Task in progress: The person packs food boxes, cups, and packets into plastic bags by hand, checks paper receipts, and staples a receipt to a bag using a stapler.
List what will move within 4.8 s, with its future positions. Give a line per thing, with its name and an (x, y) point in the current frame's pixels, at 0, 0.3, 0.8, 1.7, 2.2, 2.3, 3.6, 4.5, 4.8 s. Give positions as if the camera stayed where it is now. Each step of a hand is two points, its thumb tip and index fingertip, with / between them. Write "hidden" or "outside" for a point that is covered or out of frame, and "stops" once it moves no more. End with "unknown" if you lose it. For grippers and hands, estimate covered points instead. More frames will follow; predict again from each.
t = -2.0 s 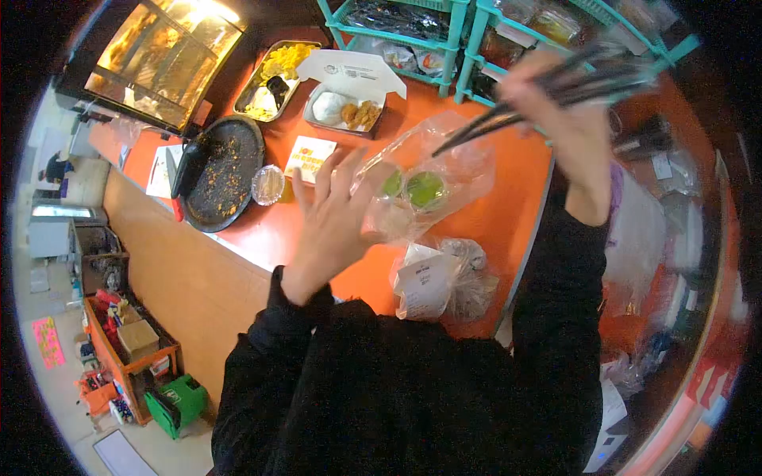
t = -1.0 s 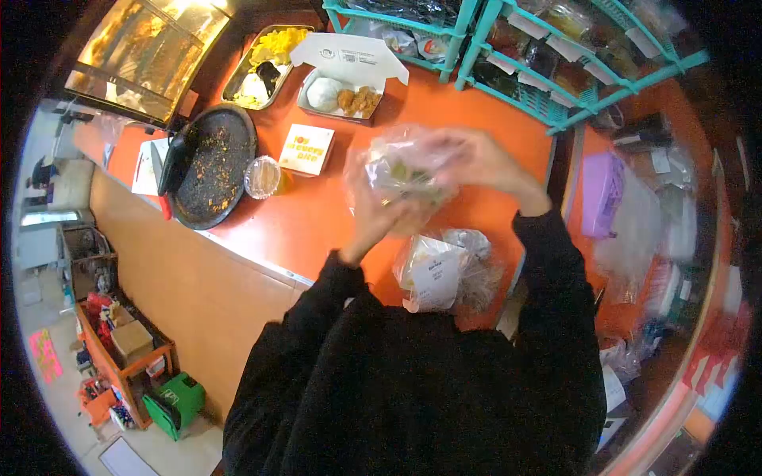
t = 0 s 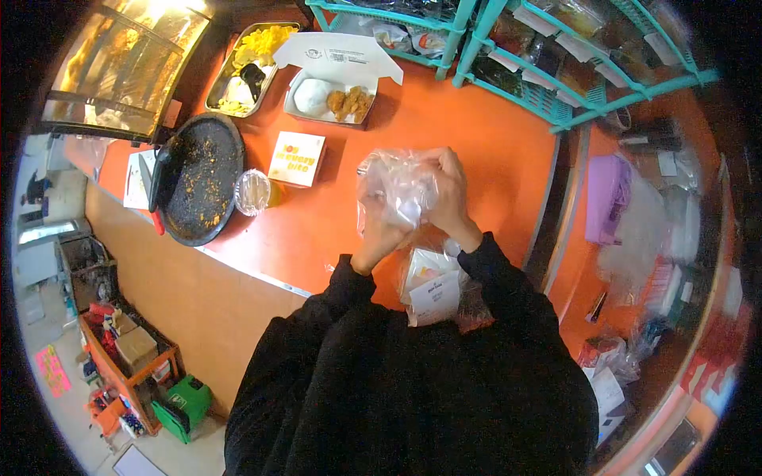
clear plastic bag of drink cups: (398, 193) (400, 193) (410, 201) (429, 166) (425, 184) (419, 185) (427, 180) (434, 164) (438, 173)
thin white zip tie: hidden hidden hidden hidden hidden hidden (483, 156) (446, 173) (443, 170)
left hand: (420, 207)/(414, 178) (421, 210)/(414, 178) (426, 201)/(427, 182) (420, 162)/(422, 143) (421, 184)/(421, 165) (414, 187)/(418, 170) (425, 182)/(423, 161) (433, 161)/(435, 156) (437, 170)/(437, 160)
right hand: (413, 191)/(418, 163) (410, 229)/(408, 187) (372, 179)/(368, 172) (572, 132)/(573, 134) (626, 111)/(629, 114) (622, 111)/(626, 113) (478, 163)/(477, 161) (447, 177)/(452, 173) (461, 168)/(463, 165)

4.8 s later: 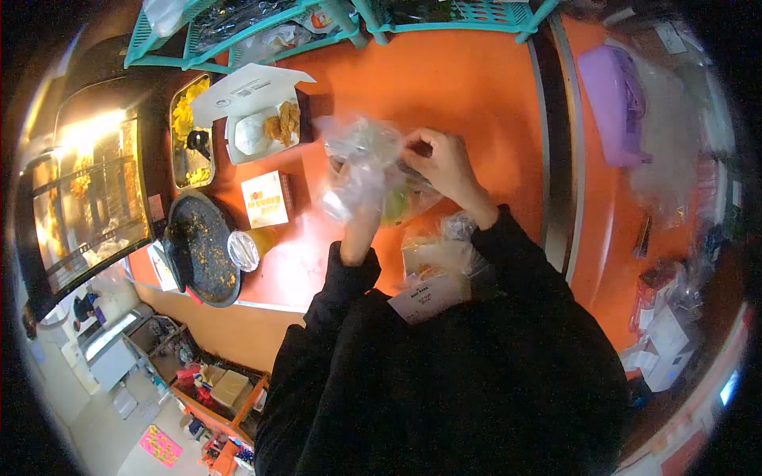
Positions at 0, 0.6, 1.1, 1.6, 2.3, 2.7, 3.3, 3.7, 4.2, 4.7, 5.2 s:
clear plastic bag of drink cups: (376, 173) (367, 168) (366, 172) (366, 171) (383, 162) (379, 157) (398, 159) (395, 160) (373, 153) stops
bagged food box with attached receipt: (443, 267) (443, 267) (443, 267) (443, 267) (443, 267) (443, 267) (455, 268) (450, 267) (444, 261) (446, 251) (445, 247)
thin white zip tie: (383, 165) (376, 163) (368, 161) (369, 165) hidden hidden hidden hidden hidden hidden hidden
left hand: (373, 171)/(369, 159) (356, 163)/(353, 150) (360, 163)/(355, 154) (360, 162)/(359, 157) (369, 184)/(354, 157) (322, 194)/(310, 166) (363, 209)/(352, 187) (366, 213)/(380, 191) (387, 270)/(382, 248) (425, 281)/(402, 237) (400, 292)/(370, 284)
right hand: (402, 153)/(404, 147) (393, 170)/(388, 159) (375, 171)/(388, 150) (374, 168)/(391, 147) (405, 104)/(417, 90) (360, 163)/(359, 139) (454, 274)/(442, 256) (441, 267)/(434, 250) (446, 256)/(455, 251) (443, 237)/(446, 232) (487, 220)/(479, 213)

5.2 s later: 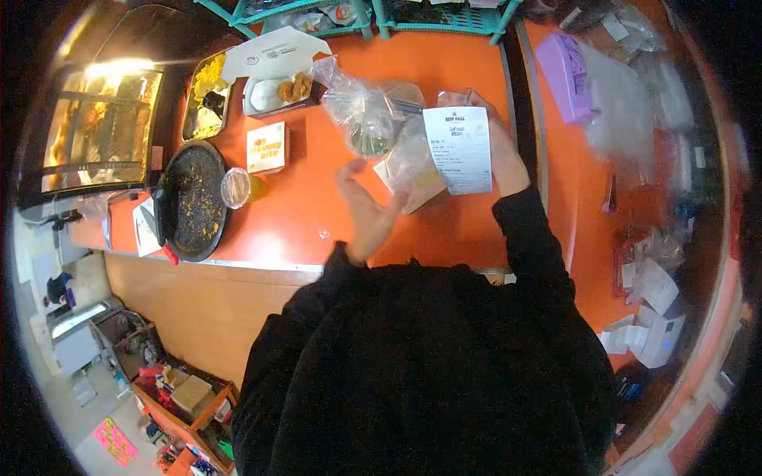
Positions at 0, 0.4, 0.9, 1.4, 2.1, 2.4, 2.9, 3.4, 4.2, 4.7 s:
bagged food box with attached receipt: (426, 164) (427, 164) (421, 166) (418, 162) (419, 154) (426, 147) (436, 129) (433, 129) (422, 118) (410, 126)
left hand: (387, 172)/(362, 157) (392, 159)/(393, 157) (380, 140)/(385, 137) (392, 150)/(385, 137) (374, 109)/(379, 112) (379, 113)/(372, 110) (382, 98)/(398, 97) (375, 111)/(397, 99) (396, 93)/(404, 93) (396, 96)/(403, 93)
right hand: (457, 101)/(451, 99) (481, 99)/(470, 91) (403, 150)/(418, 138) (411, 137)/(421, 130) (390, 105)/(384, 89) (403, 92)/(397, 78) outside outside outside (426, 86)/(429, 79)

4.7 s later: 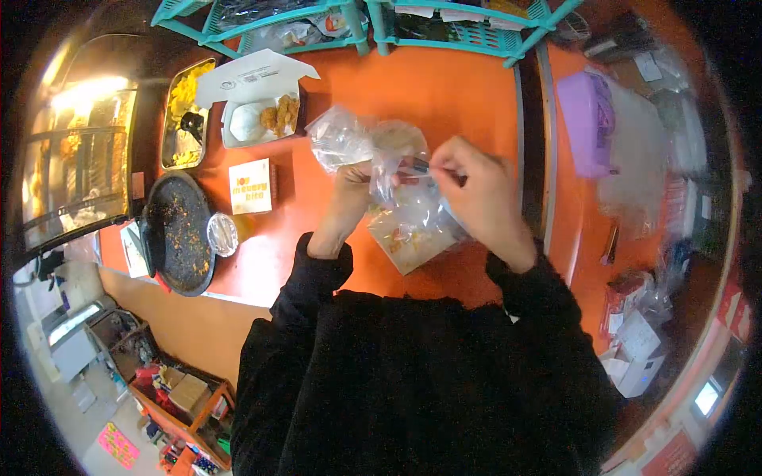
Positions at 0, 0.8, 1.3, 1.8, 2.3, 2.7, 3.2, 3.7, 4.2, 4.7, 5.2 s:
thin white zip tie: (419, 175) (399, 186) (403, 188) (420, 192) (424, 189) (413, 187) (423, 192) (422, 193) (425, 183) (419, 176) (422, 151)
left hand: (399, 174)/(406, 163) (373, 178)/(363, 168) (373, 185)/(363, 179) (386, 193)/(381, 192) (396, 195)/(405, 185) (383, 184)/(374, 185) (396, 191)/(396, 189) (400, 194)/(405, 187) (399, 200)/(405, 188) (404, 197)/(400, 191) (404, 195)/(395, 187)
right hand: (437, 172)/(442, 165) (416, 200)/(445, 179) (421, 197)/(460, 170) (424, 198)/(474, 188) (416, 200)/(434, 189) (433, 189)/(442, 184) (417, 198)/(443, 187) (410, 200)/(427, 193) (422, 197)/(425, 185) (415, 190)/(419, 182) (429, 158)/(440, 161)

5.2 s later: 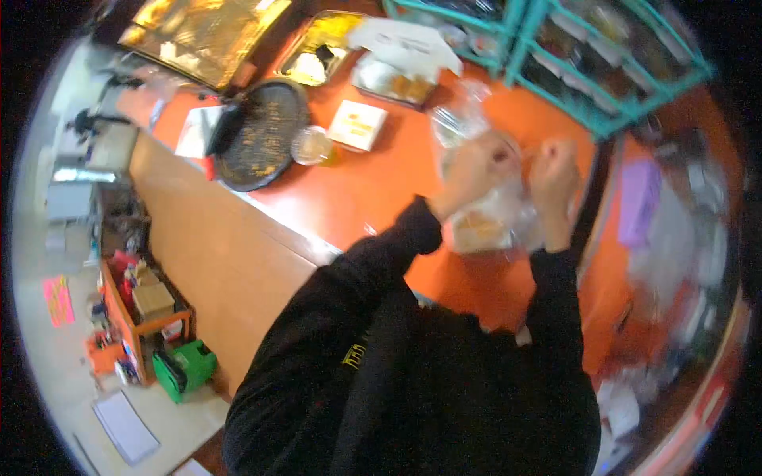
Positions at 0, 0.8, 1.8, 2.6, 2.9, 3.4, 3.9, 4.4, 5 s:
long printed order receipt: hidden (105, 48) (167, 71) (266, 14) outside outside outside outside outside
thin white zip tie: (527, 152) hidden hidden hidden hidden hidden (513, 130) stops
left hand: (515, 164)/(510, 157) (95, 60)/(90, 65) (159, 92)/(151, 40) (249, 40)/outside (304, 8)/outside outside (343, 1)/outside (268, 3)/outside outside
right hand: (543, 146)/(548, 153) (436, 82)/(478, 68) (177, 114)/(196, 49) (267, 73)/(311, 9) (563, 112)/(572, 116) (554, 89)/(562, 96) (573, 100)/(576, 107) (386, 58)/(388, 56) (580, 63)/(599, 79)

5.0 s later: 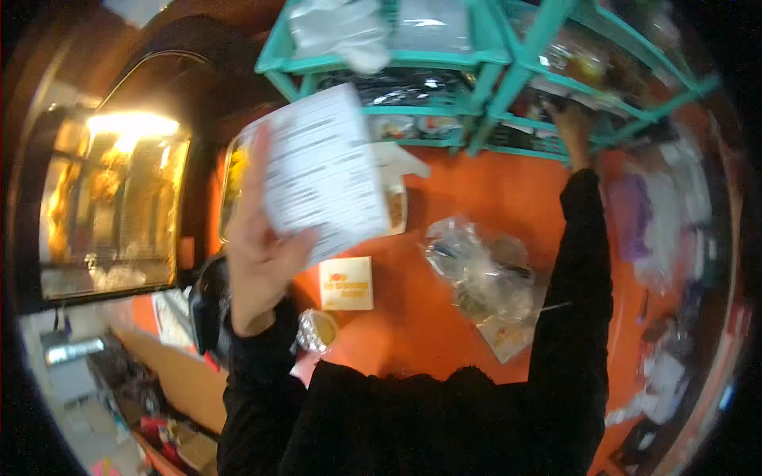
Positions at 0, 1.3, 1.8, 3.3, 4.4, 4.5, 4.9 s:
long printed order receipt: (321, 173) (222, 244) (219, 293) (228, 307) (220, 433) (238, 472) outside
left hand: (320, 233)/(265, 133) (210, 292)/(184, 187) (196, 360)/(155, 239) (229, 348)/(169, 239) (170, 444)/(149, 348) outside/(155, 390) outside
right hand: (544, 102)/(564, 108) (337, 193)/(348, 187) (434, 155)/(433, 151) (694, 76)/(697, 77) (261, 449)/(227, 417) outside/(241, 473) outside

